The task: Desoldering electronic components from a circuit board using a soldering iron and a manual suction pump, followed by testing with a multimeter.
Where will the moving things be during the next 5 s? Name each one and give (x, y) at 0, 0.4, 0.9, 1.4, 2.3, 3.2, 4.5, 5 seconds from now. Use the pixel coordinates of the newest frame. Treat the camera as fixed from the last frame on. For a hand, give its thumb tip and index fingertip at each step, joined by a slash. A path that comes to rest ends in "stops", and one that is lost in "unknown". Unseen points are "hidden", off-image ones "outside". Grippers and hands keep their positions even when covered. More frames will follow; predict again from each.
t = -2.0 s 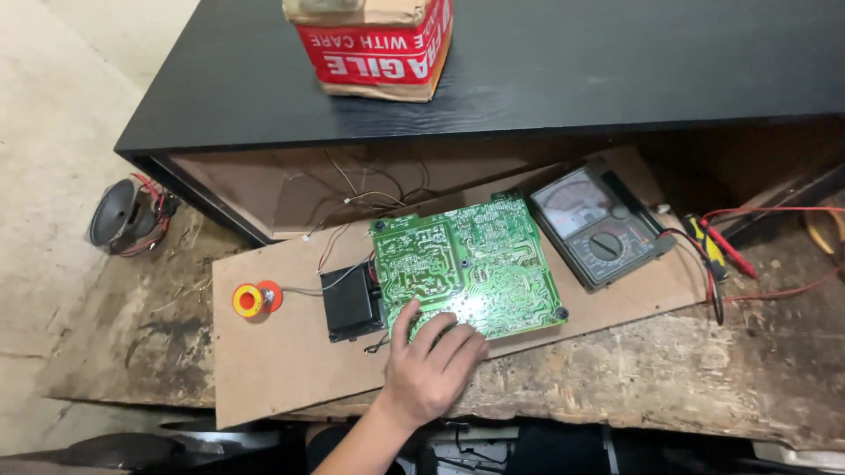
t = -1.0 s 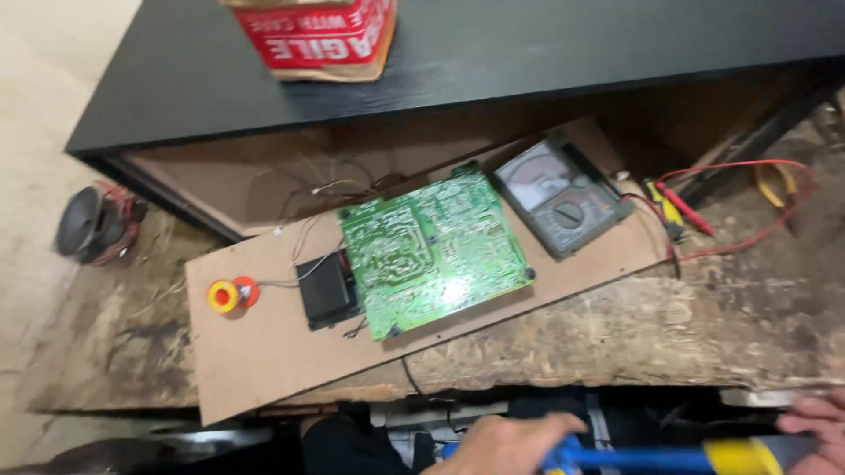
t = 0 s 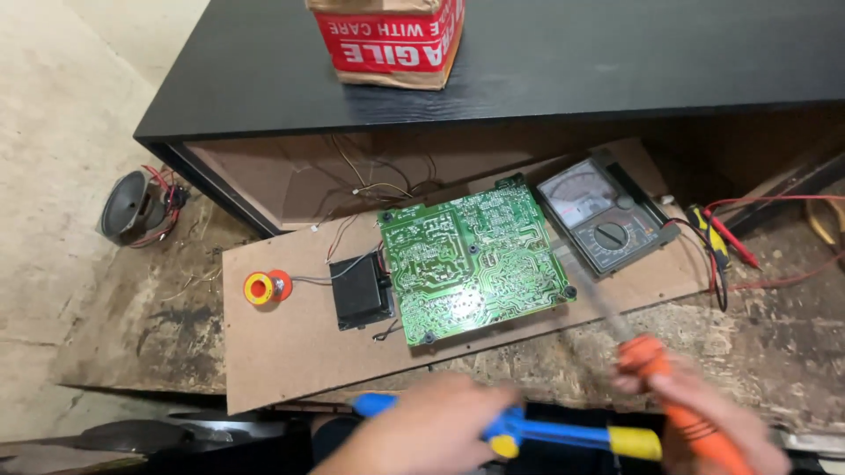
blue and yellow desoldering pump: (506, 425) (399, 186) (428, 197) (432, 199) (448, 203) outside (458, 432) (511, 413)
orange-handled soldering iron: (642, 356) (630, 357) (617, 363) (611, 366) (618, 364) (799, 366) (574, 402) (693, 357)
left hand: (498, 443)/(529, 405) (374, 208)/(413, 158) (419, 210)/(427, 166) (421, 214)/(431, 170) (447, 219)/(453, 181) outside/(622, 474) (579, 428)/(573, 437) (524, 462)/(527, 400)
right hand: (668, 433)/(652, 380) (653, 390)/(653, 357) (634, 398)/(637, 366) (624, 398)/(629, 370) (635, 395)/(634, 366) (826, 406)/(801, 364) (604, 446)/(568, 424) (746, 422)/(712, 382)

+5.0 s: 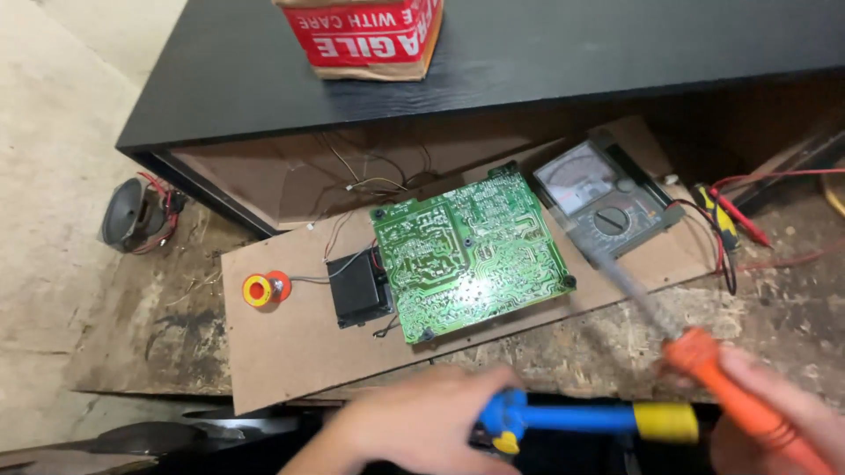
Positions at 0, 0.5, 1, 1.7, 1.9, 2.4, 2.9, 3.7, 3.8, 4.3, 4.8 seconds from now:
blue and yellow desoldering pump: (504, 414) (369, 224) (396, 219) (398, 221) (403, 223) (403, 230) (361, 266) (585, 473) (493, 471) (405, 295) (317, 264)
orange-handled soldering iron: (691, 351) (620, 361) (614, 360) (604, 363) (609, 359) (616, 357) (699, 360) (725, 368) (674, 367) hidden hidden
left hand: (517, 465)/(522, 399) (349, 263)/(375, 187) (390, 246)/(396, 186) (389, 250)/(398, 190) (393, 249)/(402, 192) (404, 253)/(414, 202) (353, 310)/(385, 229) outside/(573, 467) (630, 468)/(609, 474) (433, 326)/(458, 307) (263, 239)/(302, 240)
right hand: (746, 418)/(711, 377) (643, 395)/(639, 365) (633, 393)/(633, 361) (610, 400)/(610, 372) (618, 399)/(618, 368) (628, 395)/(626, 364) (733, 433)/(725, 362) (787, 442)/(765, 383) (780, 474)/(721, 395) unknown

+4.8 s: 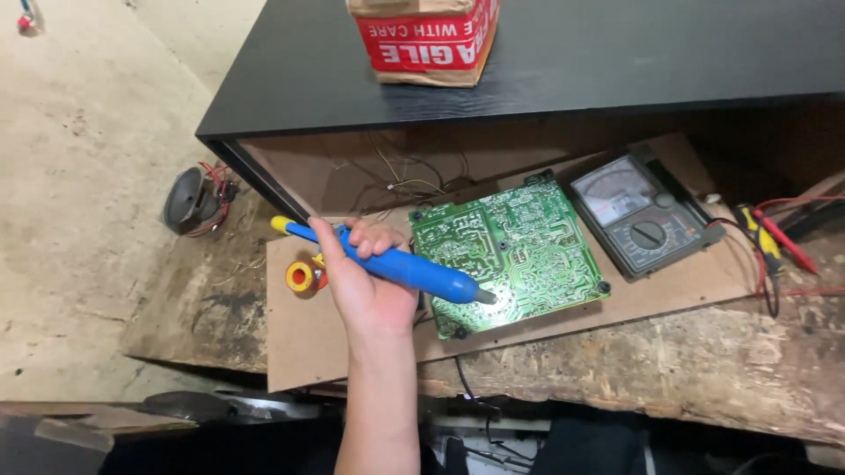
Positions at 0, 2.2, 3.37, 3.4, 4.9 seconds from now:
blue and yellow desoldering pump: (359, 247) (409, 220) (443, 223) (443, 223) (447, 231)
left hand: (313, 221)/(348, 224) (393, 232)/(419, 194) (441, 246)/(447, 197) (442, 246)/(448, 197) (449, 258)/(451, 206)
right hand: outside/(832, 402) outside (618, 418)/(619, 372) (616, 416)/(614, 371) (596, 405)/(600, 371)

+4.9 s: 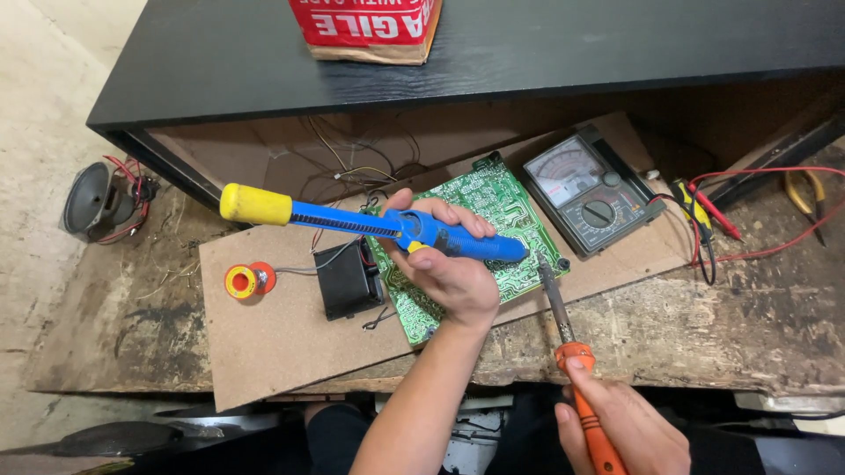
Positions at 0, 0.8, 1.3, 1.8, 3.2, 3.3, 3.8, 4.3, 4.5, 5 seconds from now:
blue and yellow desoldering pump: (409, 230) (406, 228) (408, 226) (419, 224) (637, 416) (588, 395) (348, 270) (359, 268) stops
orange-handled soldering iron: (574, 356) (586, 343) (594, 338) (597, 336) (715, 347) (769, 339) (611, 358) (585, 354) (592, 351) (618, 333)
left hand: (415, 260)/(412, 201) (412, 256)/(410, 199) (413, 259)/(413, 196) (428, 247)/(434, 208) (633, 379)/(611, 419) (590, 391)/(583, 398) (313, 317)/(374, 241) (332, 308)/(379, 237) (327, 309)/(374, 240) (329, 310)/(366, 233)
right hand: (567, 393)/(570, 360) (591, 405)/(594, 341) (629, 392)/(609, 335) (634, 388)/(609, 337) (740, 380)/(718, 356) (720, 393)/(741, 341) (639, 401)/(624, 358) (592, 400)/(596, 355) (600, 394)/(606, 352) (653, 365)/(641, 336)

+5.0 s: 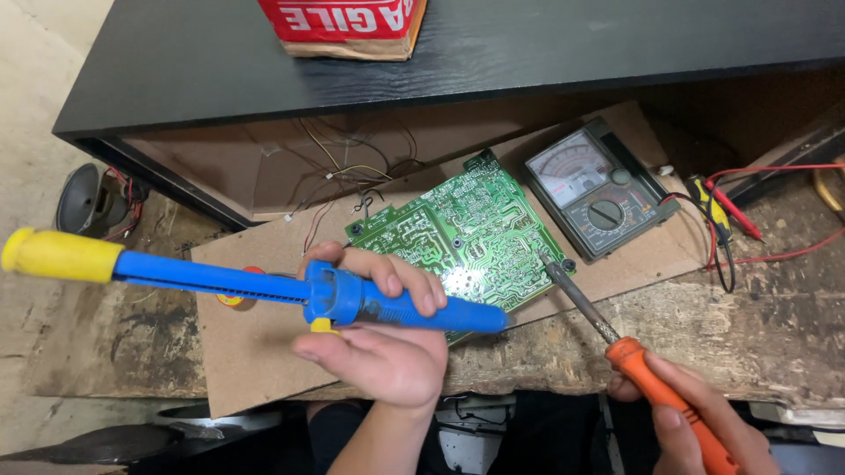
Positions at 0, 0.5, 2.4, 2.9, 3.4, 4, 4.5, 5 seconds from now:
blue and yellow desoldering pump: (330, 294) (384, 268) (535, 463) (491, 443) (357, 316) (321, 314) (333, 318) (426, 352)
orange-handled soldering iron: (625, 354) (643, 343) hidden (694, 368) (622, 369) (599, 372) (603, 366) (808, 194)
left hand: (297, 345)/(343, 252) (377, 316)/(383, 230) outside (624, 463)/(612, 449) (350, 396)/(401, 293) (283, 370)/(349, 276) (297, 369)/(355, 283) (456, 357)/(416, 315)
right hand: (662, 392)/(650, 357) (692, 377)/(669, 348) (826, 403)/(829, 419) (763, 467)/(730, 399) (648, 423)/(630, 373) (608, 418)/(603, 369) (616, 414)/(610, 369) outside

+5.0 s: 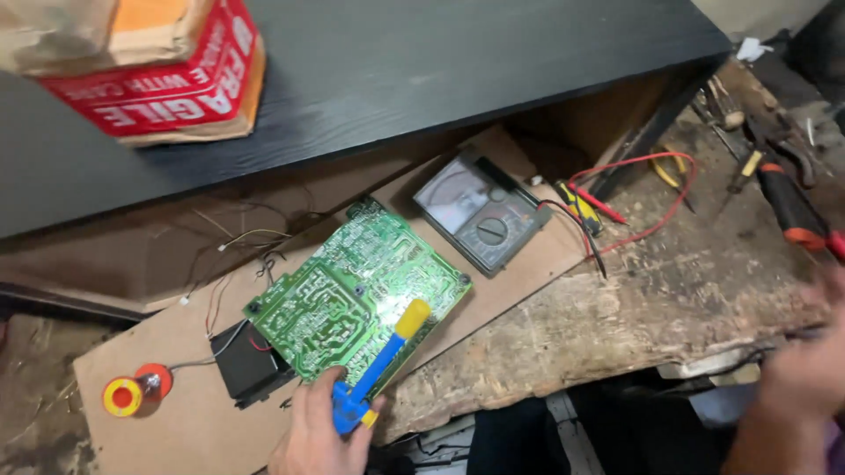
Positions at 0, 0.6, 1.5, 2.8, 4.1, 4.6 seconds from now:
blue and yellow desoldering pump: (353, 402) (282, 413) (227, 396) (265, 375) stops
orange-handled soldering iron: (633, 183) (751, 10) hidden hidden hidden hidden
red multimeter probe: (597, 203) (597, 203) (594, 200) (501, 274) (465, 255) (461, 254)
left hand: (383, 400)/(337, 367) (328, 402)/(277, 388) (224, 385)/(221, 375) (307, 361)/(258, 351) stops
right hand: (817, 296)/(804, 247) outside/(806, 11) (620, 204)/(623, 199) (491, 296)/(478, 281) (456, 285)/(446, 276) (456, 286)/(447, 279)

